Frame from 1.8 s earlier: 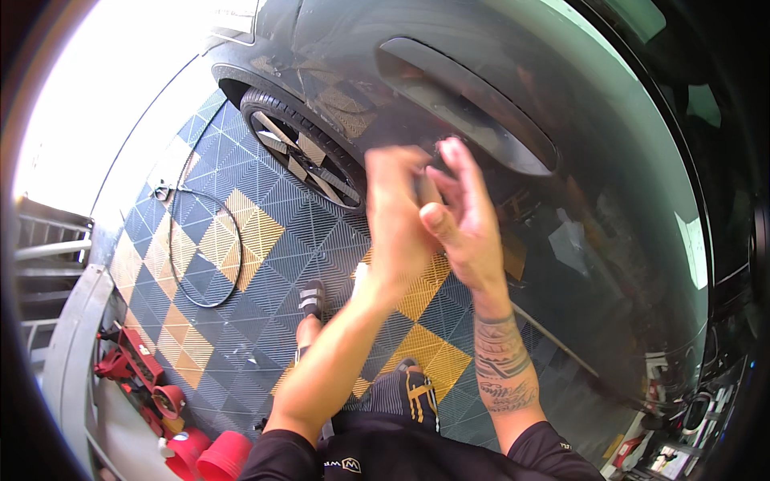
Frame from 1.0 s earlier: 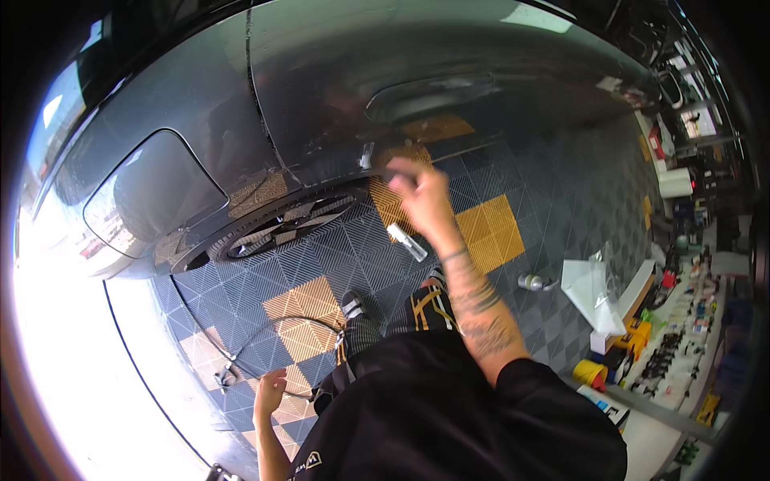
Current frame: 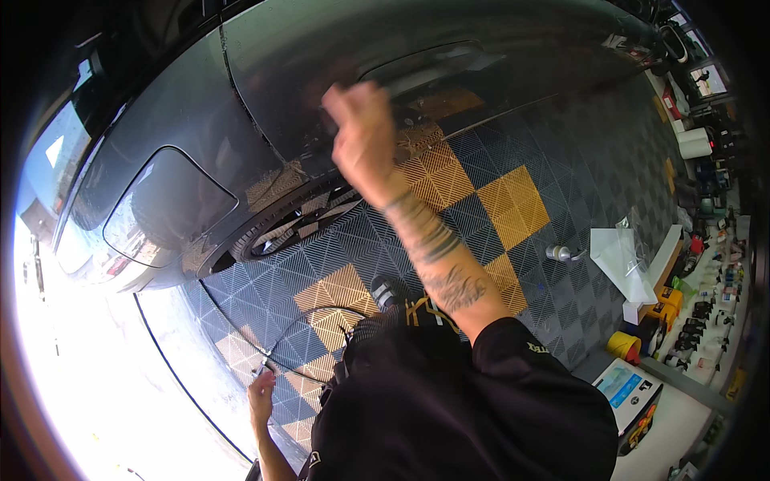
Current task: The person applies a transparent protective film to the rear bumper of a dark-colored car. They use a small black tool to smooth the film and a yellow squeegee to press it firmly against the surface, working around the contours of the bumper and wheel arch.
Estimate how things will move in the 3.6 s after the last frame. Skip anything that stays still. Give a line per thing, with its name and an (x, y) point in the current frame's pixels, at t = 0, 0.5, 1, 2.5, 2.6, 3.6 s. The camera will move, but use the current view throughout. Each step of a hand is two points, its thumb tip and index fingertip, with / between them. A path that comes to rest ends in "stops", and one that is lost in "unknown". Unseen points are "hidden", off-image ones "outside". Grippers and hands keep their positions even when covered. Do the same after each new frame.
small black squeegee: (336, 118) (313, 135) (325, 124) (490, 77) (530, 53) (488, 76)
left hand: (268, 385)/(270, 373) (278, 355)/(278, 345) (225, 300)/(237, 291) (197, 296)/(206, 287) (199, 308)/(206, 301) (345, 433)/(343, 428)
right hand: (335, 144)/(319, 126) (320, 155)/(318, 137) (329, 134)/(338, 105) (472, 72)/(479, 63) (517, 57)/(525, 58) (482, 77)/(483, 65)

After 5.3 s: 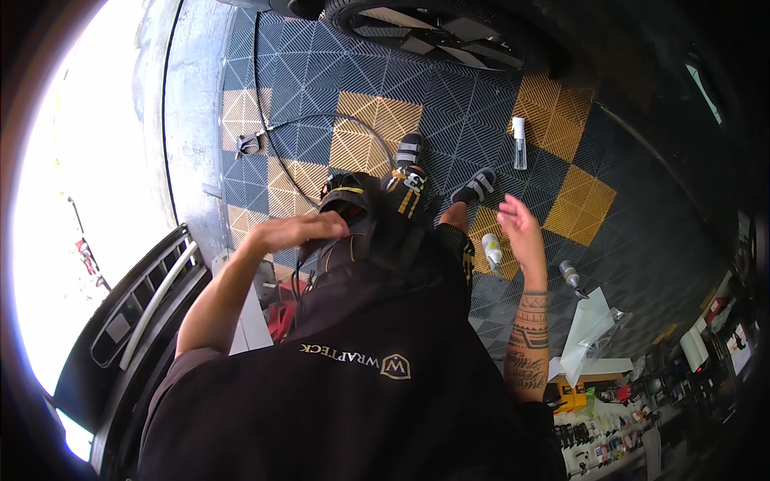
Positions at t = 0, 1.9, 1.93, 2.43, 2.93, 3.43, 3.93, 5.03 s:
white spray bottle with grey trigger: (492, 250) (572, 234) (564, 225) (549, 228) (554, 217) (562, 217) (597, 219) (504, 154)
yellow squeegee: hidden hidden hidden (362, 231) (550, 232) (544, 245) stops
left hand: (339, 226)/(337, 233) (346, 213)/(343, 213) (345, 216)/(342, 216) (370, 230)/(362, 227) (569, 260)/(571, 262) (576, 183)/(581, 180) outside outside
right hand: (498, 213)/(505, 194) (537, 231)/(547, 208) (537, 224)/(551, 200) (560, 229)/(562, 228) (564, 219)/(576, 225) (572, 218)/(585, 217) (609, 225)/(619, 221) (505, 146)/(516, 131)

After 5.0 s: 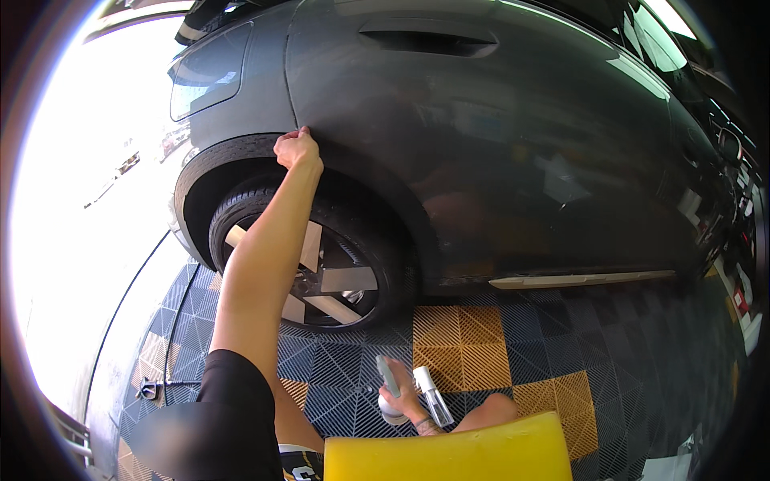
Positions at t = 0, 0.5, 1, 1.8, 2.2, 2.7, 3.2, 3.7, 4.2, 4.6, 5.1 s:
white spray bottle with grey trigger: (392, 404) (384, 422) (379, 409) (341, 406) (345, 403) (352, 382) (350, 387) (338, 296) (355, 240) (323, 257) (335, 225)
transparent protective film: (313, 123) (309, 121) (307, 122) (316, 125) (316, 125) (316, 125) (313, 127) (317, 124) (317, 118) (304, 112) (313, 101)
left hand: (308, 129)/(302, 135) (298, 124)/(295, 130) (310, 135)/(309, 138) (373, 328)/(363, 337) (384, 291)/(385, 292) (308, 125)/(292, 122) (309, 122)/(303, 126) (319, 109)/(315, 116) (326, 107)/(327, 111) (313, 115)/(316, 118) (300, 125)/(301, 133)
right hand: (384, 387)/(386, 359) (369, 423)/(387, 398) (371, 411)/(379, 384) (338, 375)/(347, 364) (358, 372)/(366, 362) (345, 378)/(356, 357) (343, 387)/(354, 365) (311, 262)/(325, 232) (320, 192)/(326, 177) (316, 197)/(329, 176) (296, 195)/(315, 178)

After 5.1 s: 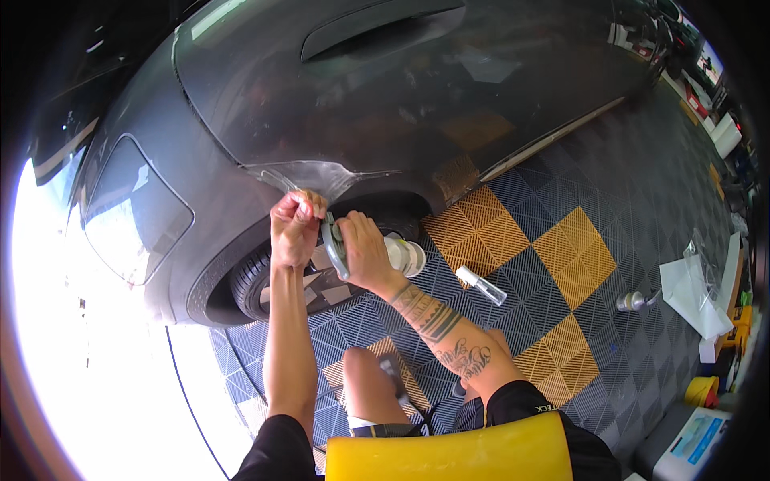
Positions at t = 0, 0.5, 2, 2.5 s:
white spray bottle with grey trigger: (392, 255) (391, 278) (416, 251) (432, 245)
transparent protective film: (307, 178) (314, 171) (348, 158) (357, 153)
left hand: (307, 205)/(309, 208) (278, 200)/(290, 202) (321, 180)/(334, 181) (369, 151)/(371, 156)
right hand: (333, 250)/(339, 226) (353, 262)/(361, 228) (366, 230)/(378, 208) (380, 222)/(392, 197)

